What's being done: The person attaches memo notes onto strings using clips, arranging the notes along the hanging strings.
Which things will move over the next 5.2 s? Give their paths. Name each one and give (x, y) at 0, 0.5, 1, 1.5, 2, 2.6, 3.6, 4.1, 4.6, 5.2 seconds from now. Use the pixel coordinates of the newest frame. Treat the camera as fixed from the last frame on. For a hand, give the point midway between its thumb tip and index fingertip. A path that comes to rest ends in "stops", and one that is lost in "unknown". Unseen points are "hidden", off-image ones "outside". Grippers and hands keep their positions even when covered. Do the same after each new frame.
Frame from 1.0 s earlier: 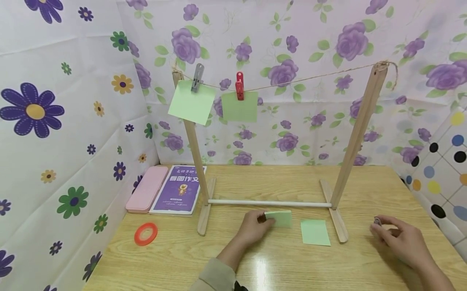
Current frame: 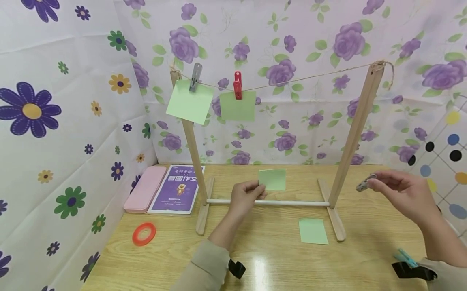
green memo note: (272, 180) (273, 166) (275, 148) (278, 137) (282, 124) (283, 113) (282, 108) (282, 107) stops
gray clip: (366, 184) (356, 163) (338, 139) (326, 112) (313, 77) (292, 72) (286, 83) (285, 85) stops
left hand: (262, 185) (260, 172) (261, 156) (263, 147) (265, 135) (266, 125) stops
right hand: (363, 180) (355, 157) (340, 129) (331, 103) (317, 65) (290, 58) (281, 72) (281, 75) (279, 78) (290, 70)

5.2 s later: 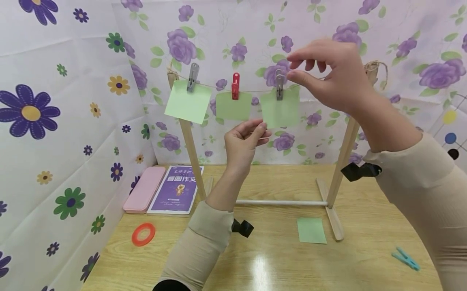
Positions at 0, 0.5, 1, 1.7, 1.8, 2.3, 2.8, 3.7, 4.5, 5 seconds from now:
green memo note: (312, 230) (312, 230) (312, 230) (312, 230) (312, 230) (312, 230) (312, 230) (300, 216) (299, 196) (303, 179)
light blue clip: (406, 259) (406, 259) (406, 259) (406, 259) (406, 259) (406, 259) (406, 259) (394, 240) (386, 210) (384, 190)
left hand: (262, 124) (264, 129) (271, 154) (289, 201) (290, 205) (297, 216) (302, 221) (290, 215) (288, 200) (289, 182)
right hand: (285, 70) (305, 103) (316, 148) (346, 189) (351, 193) (381, 216) (385, 242) (382, 235) (383, 205) (381, 184)

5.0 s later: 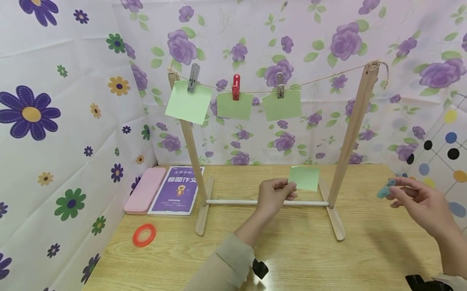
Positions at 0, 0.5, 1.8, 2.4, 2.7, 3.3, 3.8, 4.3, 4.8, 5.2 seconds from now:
green memo note: (304, 179) (308, 164) (322, 128) (330, 115) (332, 110) (335, 102) stops
light blue clip: (386, 189) (386, 161) hidden (354, 54) (347, 59) (341, 70) stops
left hand: (290, 182) (291, 169) (303, 140) (310, 128) (312, 124) (315, 118) stops
right hand: (382, 184) (387, 153) unknown

